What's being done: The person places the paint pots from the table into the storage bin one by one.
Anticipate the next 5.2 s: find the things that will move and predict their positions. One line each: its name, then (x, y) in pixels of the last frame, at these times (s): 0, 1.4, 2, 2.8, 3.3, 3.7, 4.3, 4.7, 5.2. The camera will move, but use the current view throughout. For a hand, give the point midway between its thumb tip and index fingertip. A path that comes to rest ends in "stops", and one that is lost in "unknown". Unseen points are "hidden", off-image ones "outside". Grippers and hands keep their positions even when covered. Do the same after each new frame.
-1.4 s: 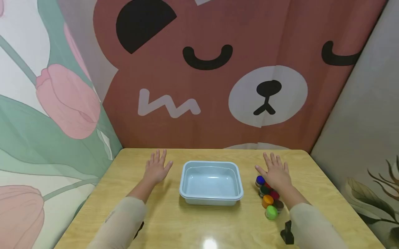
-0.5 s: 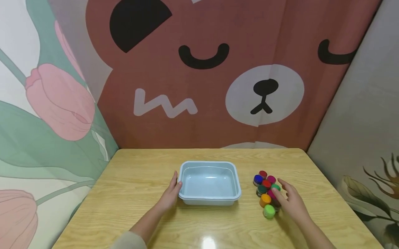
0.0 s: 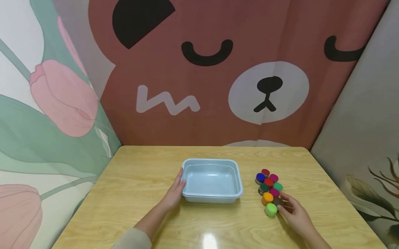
brown paint pot: (277, 203) (281, 200) (273, 189) (231, 170) (216, 168) (206, 167) (198, 170) (196, 173) (194, 176)
right hand: (280, 199) (282, 198) (272, 187) (231, 170) (215, 167) (204, 167) (196, 171) (194, 174) (193, 177)

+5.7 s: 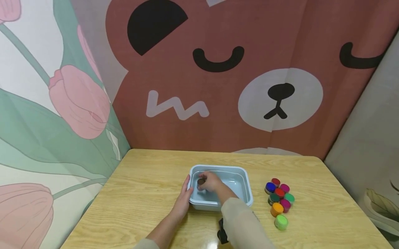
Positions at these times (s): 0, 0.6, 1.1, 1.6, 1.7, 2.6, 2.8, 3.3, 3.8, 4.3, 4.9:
right hand: (199, 183) (203, 177) (215, 173) (235, 171) (242, 173) (272, 193) (277, 199) (281, 210) (281, 214) (280, 217) (279, 210)

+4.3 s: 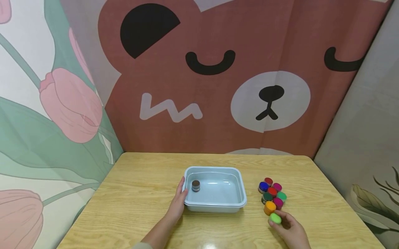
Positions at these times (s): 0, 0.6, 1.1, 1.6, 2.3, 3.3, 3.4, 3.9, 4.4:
lime green paint pot: (275, 219) (274, 212) (261, 192) (238, 181) (220, 176) (206, 177) (206, 178) (205, 182) (204, 183)
right hand: (273, 215) (272, 209) (260, 190) (237, 179) (219, 175) (205, 178) (204, 179) (204, 183) (203, 184)

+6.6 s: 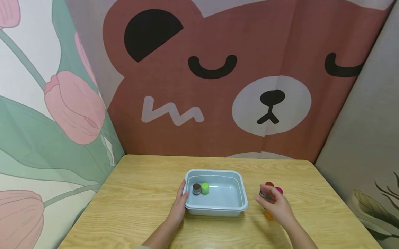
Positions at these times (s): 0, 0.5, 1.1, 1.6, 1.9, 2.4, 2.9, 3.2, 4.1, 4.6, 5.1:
orange paint pot: (269, 215) (269, 215) (271, 212) (270, 212) (269, 212) (267, 211) (265, 199) (258, 190) (226, 176) (215, 177) (213, 182)
right hand: (260, 192) (271, 203) (271, 209) (270, 210) (269, 212) (266, 210) (264, 197) (257, 187) (225, 176) (214, 177) (212, 183)

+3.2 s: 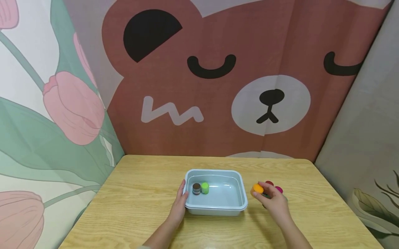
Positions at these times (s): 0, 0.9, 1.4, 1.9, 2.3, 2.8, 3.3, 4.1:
orange paint pot: (257, 190) (226, 176) (215, 177) (213, 182) (213, 185) stops
right hand: (257, 187) (225, 175) (214, 176) (212, 183) (212, 186) (213, 185) (221, 179) (252, 180)

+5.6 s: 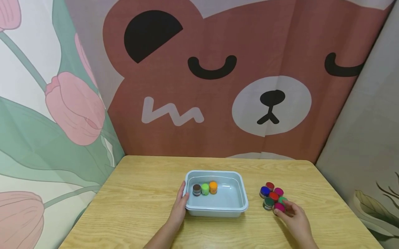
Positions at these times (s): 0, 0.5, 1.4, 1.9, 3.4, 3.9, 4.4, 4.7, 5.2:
magenta paint pot: (279, 208) (279, 208) (276, 194) (258, 183) (222, 182) (222, 185) (221, 187) stops
right hand: (281, 206) (279, 206) (276, 191) (257, 179) (221, 182) (221, 186) (221, 188) (220, 184) (228, 178)

